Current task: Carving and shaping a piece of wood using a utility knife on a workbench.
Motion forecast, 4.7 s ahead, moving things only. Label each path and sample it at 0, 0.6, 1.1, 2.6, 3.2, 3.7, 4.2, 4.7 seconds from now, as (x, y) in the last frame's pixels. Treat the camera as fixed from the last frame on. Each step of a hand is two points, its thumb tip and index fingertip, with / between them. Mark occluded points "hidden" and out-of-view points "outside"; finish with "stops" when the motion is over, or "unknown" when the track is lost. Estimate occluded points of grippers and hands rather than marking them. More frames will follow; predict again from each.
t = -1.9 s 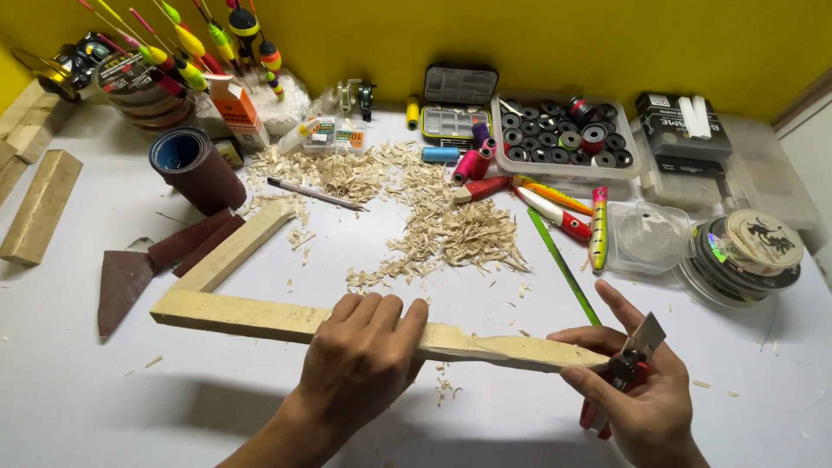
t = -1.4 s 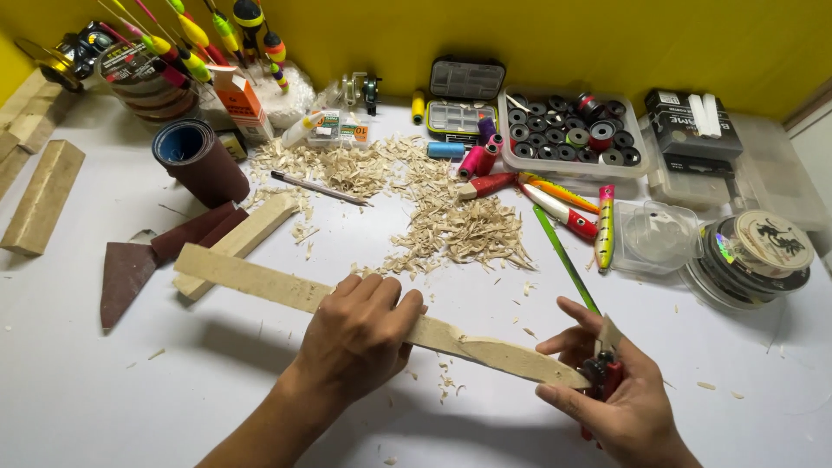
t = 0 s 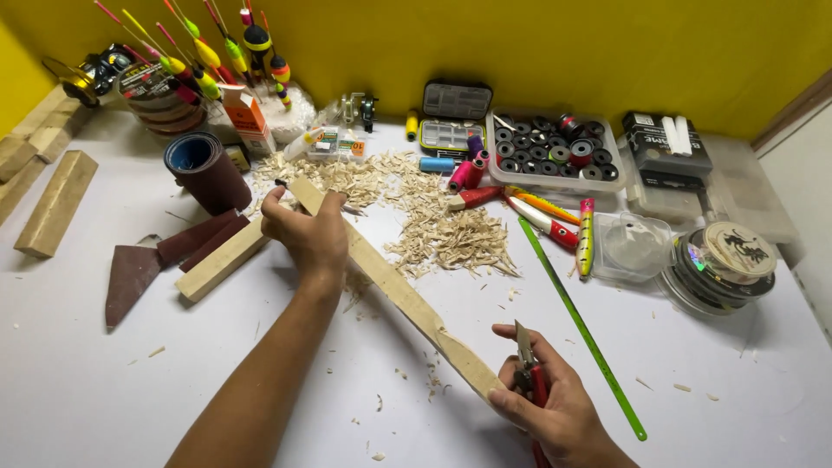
long carved wooden stick: (397, 290) (412, 303) (416, 309) (419, 309) stops
red utility knife: (533, 381) (519, 358) (518, 346) (537, 361) stops
green hacksaw blade: (580, 325) (580, 325) (580, 325) (571, 318) (443, 351) (435, 336) (444, 352) (447, 341)
left hand: (333, 199)/(288, 192) (373, 177)/(339, 160) (382, 193)/(344, 170) (382, 197)/(343, 175) stops
right hand: (490, 389)/(493, 331) (519, 361)/(535, 293) (501, 351)/(540, 280) (626, 414)/(623, 398) outside/(484, 411) (480, 467)/(461, 412) outside/(459, 417) outside/(460, 415)

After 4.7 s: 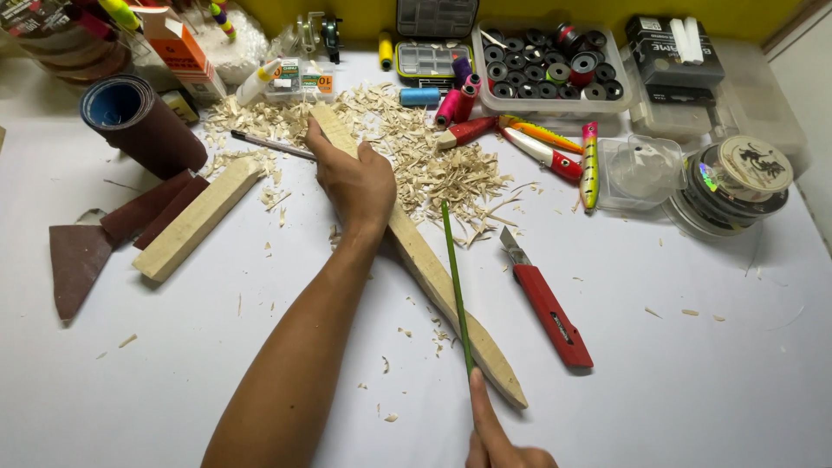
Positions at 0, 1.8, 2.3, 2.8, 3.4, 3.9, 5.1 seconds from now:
green hacksaw blade: (459, 299) hidden (458, 310) (461, 300) (464, 289) (460, 280) (459, 293)

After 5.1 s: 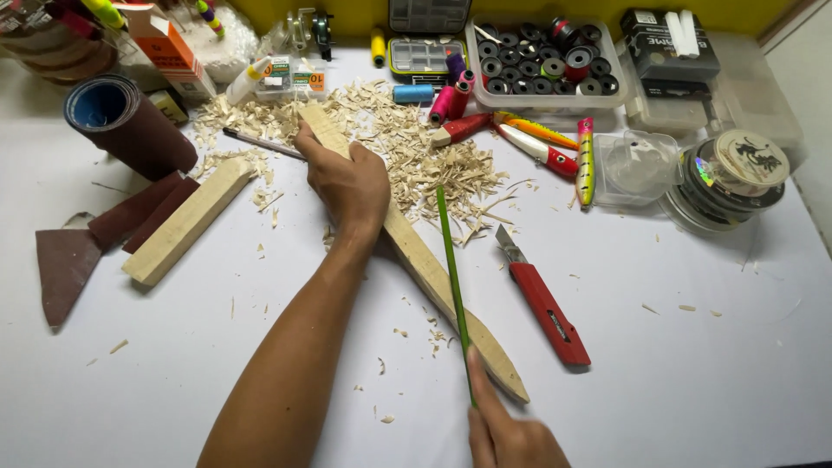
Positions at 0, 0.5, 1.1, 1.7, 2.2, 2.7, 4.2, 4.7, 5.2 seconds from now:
green hacksaw blade: (456, 291) (453, 284) (451, 269) (459, 323) (460, 323) (457, 312) (459, 312) (457, 291) (455, 294)
right hand: (487, 415)/(471, 356) (482, 407)/(475, 345) (472, 399)/(468, 334) (487, 430)/(469, 375) (503, 447)/(481, 387) (476, 444)/(477, 382) (473, 399)/(466, 343) (471, 395)/(464, 337) (476, 401)/(470, 341)

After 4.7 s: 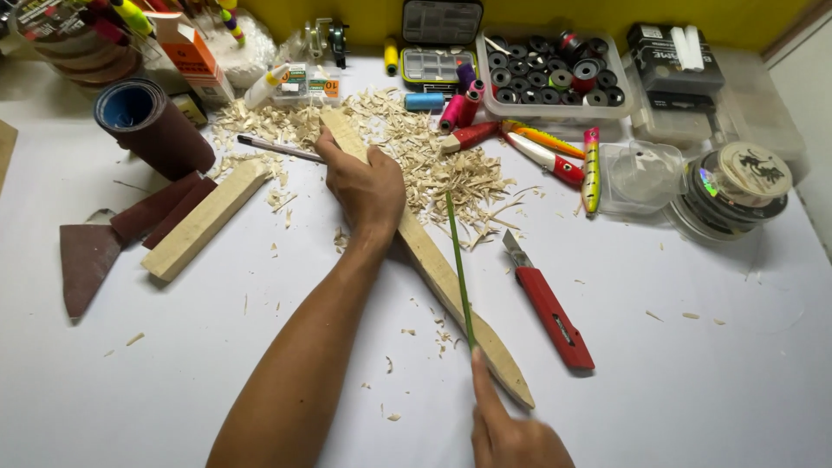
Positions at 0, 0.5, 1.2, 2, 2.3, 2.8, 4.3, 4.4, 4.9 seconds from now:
green hacksaw blade: (464, 295) (463, 299) (453, 265) (459, 295) (462, 307) stops

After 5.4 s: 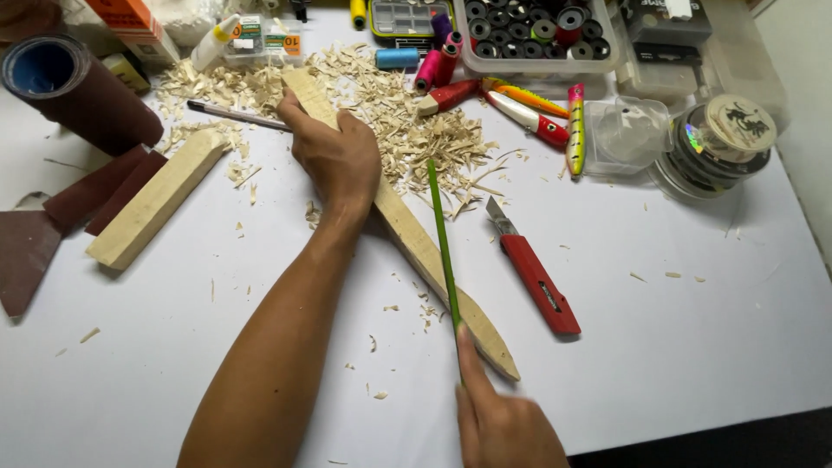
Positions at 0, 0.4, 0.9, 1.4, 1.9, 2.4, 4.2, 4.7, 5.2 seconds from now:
green hacksaw blade: (447, 266) (453, 299) (450, 295) (447, 291) (442, 270) (437, 254) hidden (447, 285) (445, 278)

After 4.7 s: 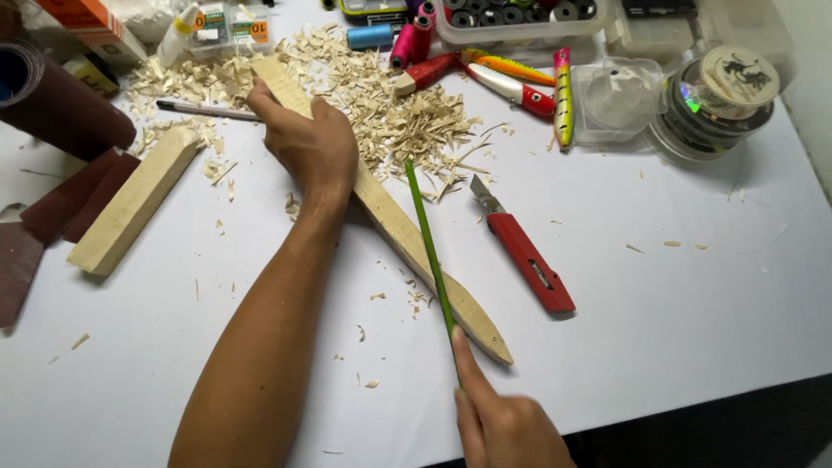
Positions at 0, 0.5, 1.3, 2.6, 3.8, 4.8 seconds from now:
green hacksaw blade: (435, 268) (432, 261) (444, 292) hidden (459, 294) (477, 284)
left hand: (315, 100)/(259, 81) (312, 100)/(255, 83) (317, 102)/(262, 82) (314, 97)/(267, 80) (322, 102)/(252, 78) (308, 94)/(269, 101)
right hand: (460, 404)/(457, 340) (464, 388)/(457, 321) (463, 408)/(454, 351) unknown

